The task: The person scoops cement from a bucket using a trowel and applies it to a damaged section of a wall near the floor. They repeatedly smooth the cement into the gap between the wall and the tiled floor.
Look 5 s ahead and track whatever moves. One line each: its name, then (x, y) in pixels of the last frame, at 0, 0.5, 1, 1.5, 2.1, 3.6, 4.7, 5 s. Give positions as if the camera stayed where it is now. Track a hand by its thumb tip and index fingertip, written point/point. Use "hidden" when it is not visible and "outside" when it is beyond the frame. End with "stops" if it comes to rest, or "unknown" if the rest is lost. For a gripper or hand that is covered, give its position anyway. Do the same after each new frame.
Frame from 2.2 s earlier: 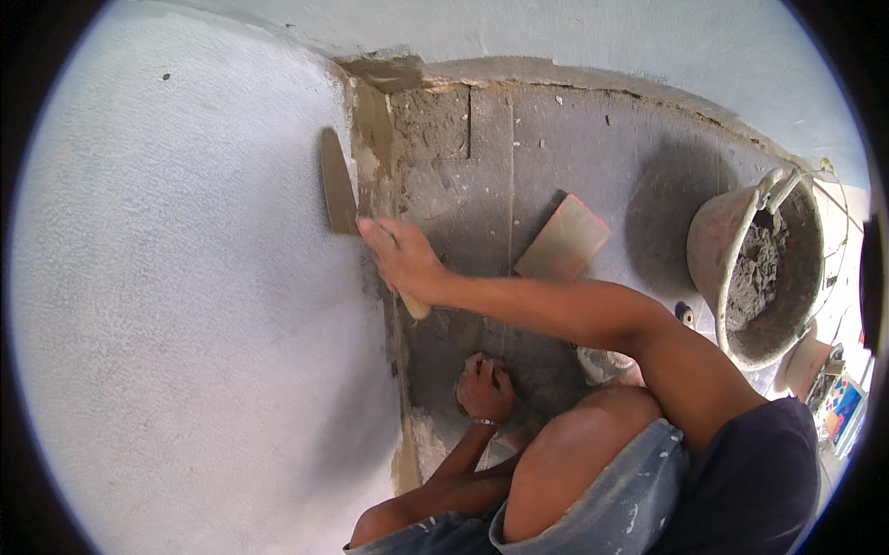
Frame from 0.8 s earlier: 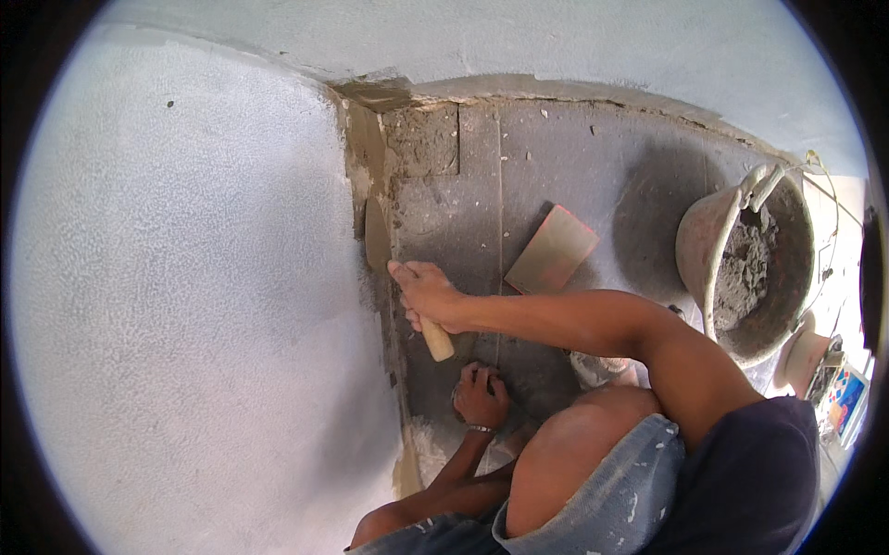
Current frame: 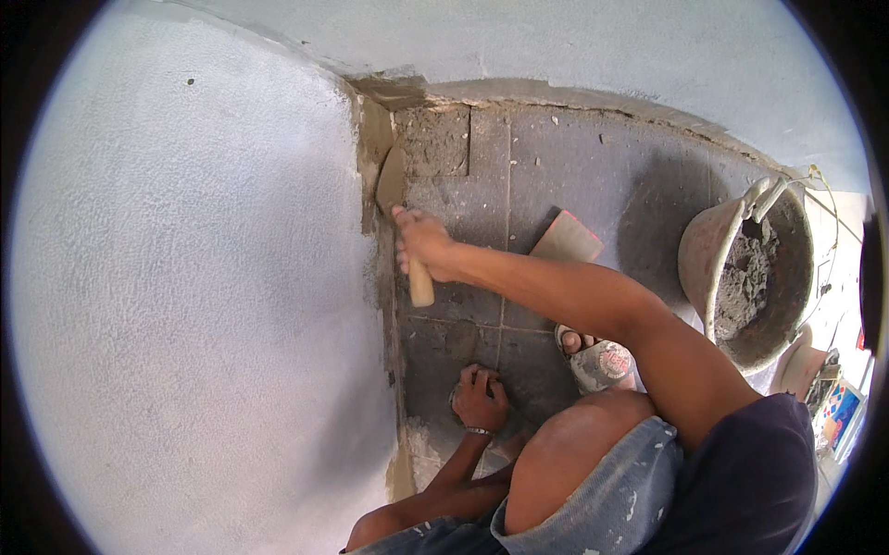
wooden-handled cement trowel: (396, 208) (395, 179) (446, 139) (458, 111) (457, 82) (575, 109) (819, 258) (850, 215)
left hand: (493, 383)/(492, 378) (493, 384)/(491, 380) (494, 384)/(491, 380) (499, 382)/(498, 377) (498, 383)/(496, 378) (488, 386)/(487, 381) (442, 347)/(442, 338) (469, 391)/(470, 383)
right hand: (389, 229)/(392, 247) (390, 184)/(396, 201) (460, 175)/(474, 162) (485, 137)/(494, 113) (476, 126)/(489, 99) (658, 141)/(665, 117) (837, 319)/(840, 298) (848, 291)/(849, 272)

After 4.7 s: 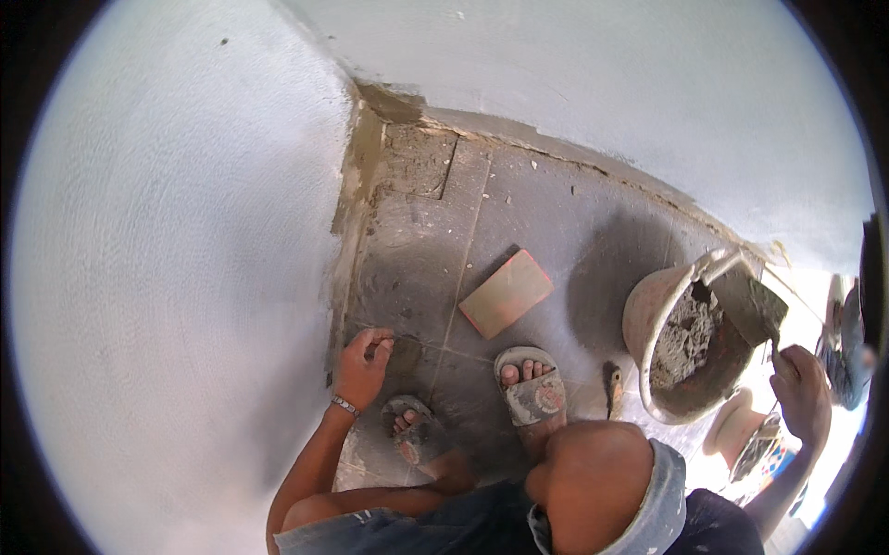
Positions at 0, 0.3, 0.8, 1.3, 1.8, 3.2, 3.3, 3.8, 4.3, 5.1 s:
wooden-handled cement trowel: (765, 326) (803, 289) (703, 305) (483, 208) (428, 178) (449, 149) (444, 154) (437, 166) (429, 182) (428, 237)
left hand: (388, 345)/(390, 337) (404, 394)/(406, 387) (416, 424)/(416, 419) stops
right hand: (776, 381)/(782, 363) (790, 353)/(794, 338) (727, 318)/(721, 320) (500, 212)/(499, 213) (445, 201)/(450, 189) (473, 196)/(470, 169) (463, 203)/(462, 177) (447, 207)/(452, 189) (459, 210)/(455, 193) (452, 242)/(456, 236)

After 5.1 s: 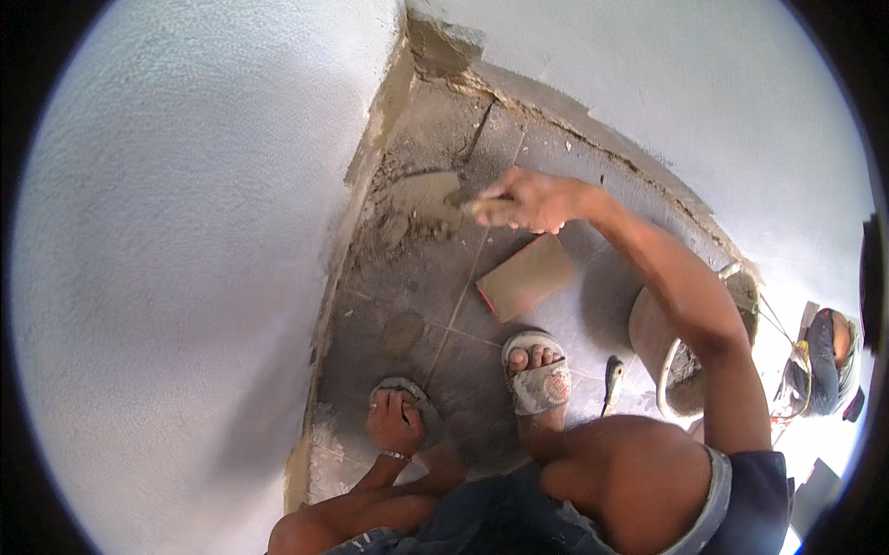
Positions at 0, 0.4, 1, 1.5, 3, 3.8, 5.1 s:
wooden-handled cement trowel: (456, 203) (511, 170) (478, 118) (468, 131) (446, 199) (438, 284) (705, 357)
left hand: (406, 406)/(404, 401) (405, 405)/(404, 402) (406, 406)/(405, 403) (406, 405)/(402, 401) (403, 403)/(401, 398) (401, 405)/(399, 401) (432, 328)/(436, 315)
right hand: (484, 211)/(485, 206) (520, 206)/(527, 183) (494, 160)/(494, 137) (490, 165)/(486, 146) (445, 243)/(449, 232) (460, 319)/(458, 287) (711, 387)/(713, 381)

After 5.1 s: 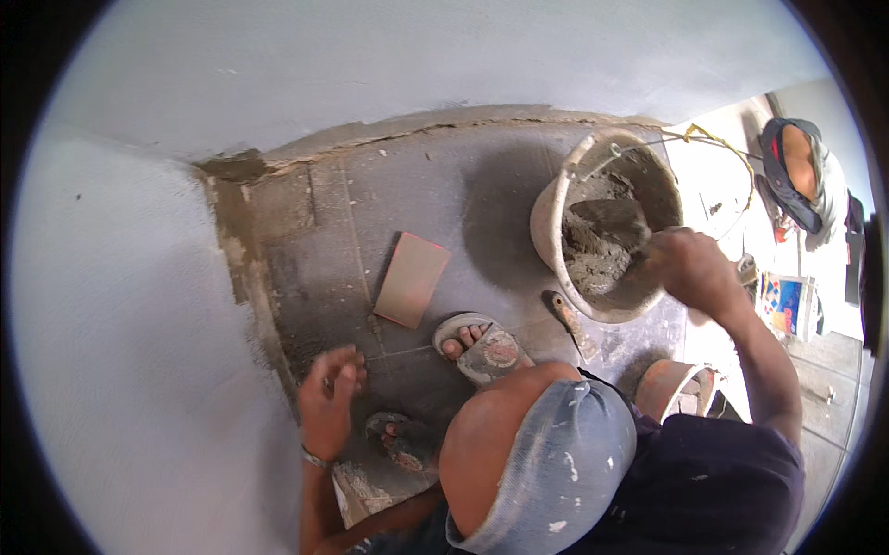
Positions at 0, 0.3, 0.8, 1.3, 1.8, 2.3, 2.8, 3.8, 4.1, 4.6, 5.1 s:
wooden-handled cement trowel: (633, 239) (649, 237) (625, 242) (642, 254) (640, 240) (419, 303) (353, 152) (638, 259) (624, 278) (532, 193) (385, 210)
left hand: (346, 365)/(351, 352) (416, 234)/(417, 214) (558, 242)/(550, 218) (518, 236)/(524, 230) (325, 250)/(321, 244) (298, 320)/(296, 312) (321, 314)/(319, 308) (560, 252)/(551, 234) (559, 249)/(556, 235) (295, 280)/(295, 272) (297, 320)/(295, 314)
right hand: (656, 263)/(660, 255) (666, 247)/(674, 256) (646, 269)/(654, 269) (655, 290)/(663, 280) (668, 275)/(674, 252) (431, 268)/(420, 257) (374, 141)/(383, 130) (664, 285)/(672, 274) (652, 304)/(657, 289) (582, 222)/(571, 193) (389, 204)/(398, 201)

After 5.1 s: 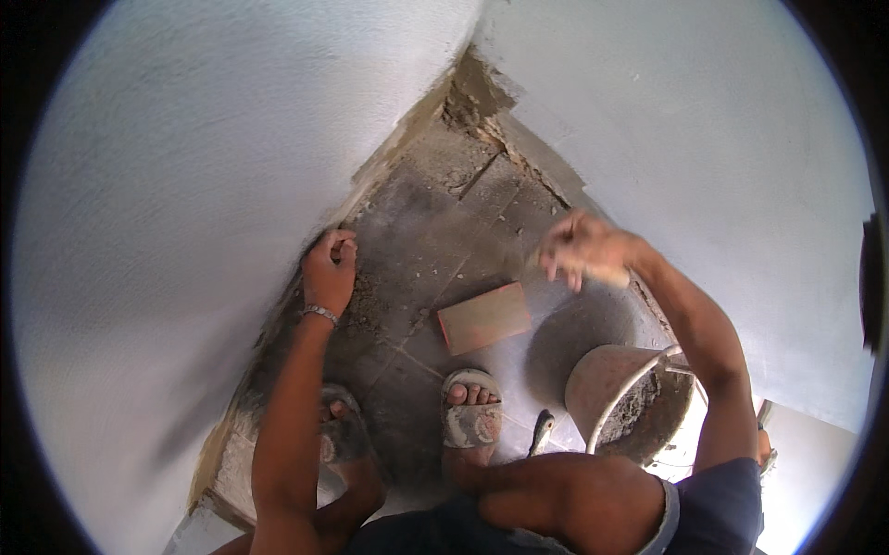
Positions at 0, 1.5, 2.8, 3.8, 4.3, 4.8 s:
wooden-handled cement trowel: (535, 258) (630, 444) (652, 437) (523, 270) (438, 223) (407, 154)
left hand: (348, 243)/(348, 236) (511, 301)/(517, 294) (386, 233)/(391, 227) (370, 260)/(370, 253) (355, 272)/(355, 263) (313, 361)/(312, 348)
right hand: (547, 260)/(547, 262) (633, 470)/(635, 463) (652, 460)/(654, 462) (487, 257)/(495, 261) (444, 232)/(418, 233) (408, 151)/(387, 165)

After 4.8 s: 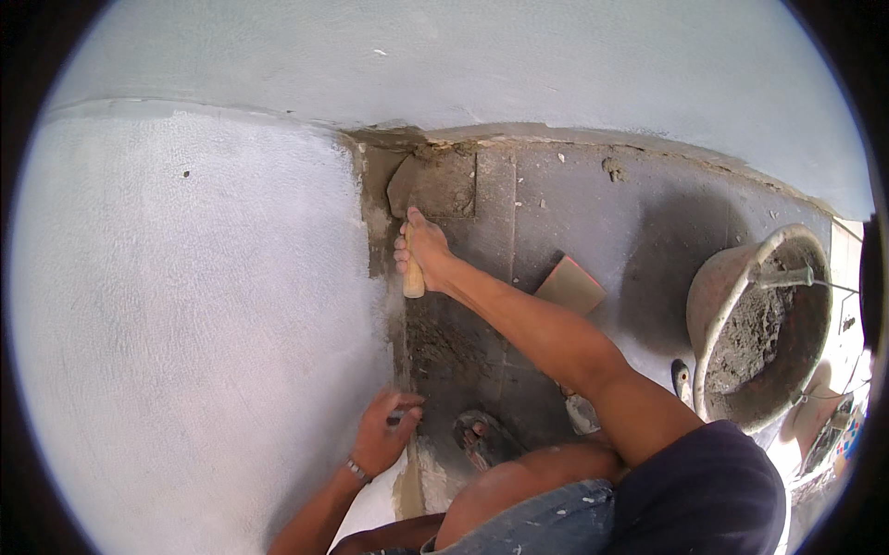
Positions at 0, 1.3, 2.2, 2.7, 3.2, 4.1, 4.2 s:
wooden-handled cement trowel: (411, 211) (382, 209) (470, 142) (458, 138) (486, 158) (471, 152) (469, 150)
left hand: (418, 412)/(417, 401) (432, 396)/(444, 384) (506, 428)/(506, 420) stops
right hand: (409, 209)/(404, 230) (385, 204)/(383, 230) (491, 168)/(505, 152) (474, 157)/(495, 141) (505, 185)/(518, 169) (485, 180)/(495, 160) (482, 177)/(494, 159)

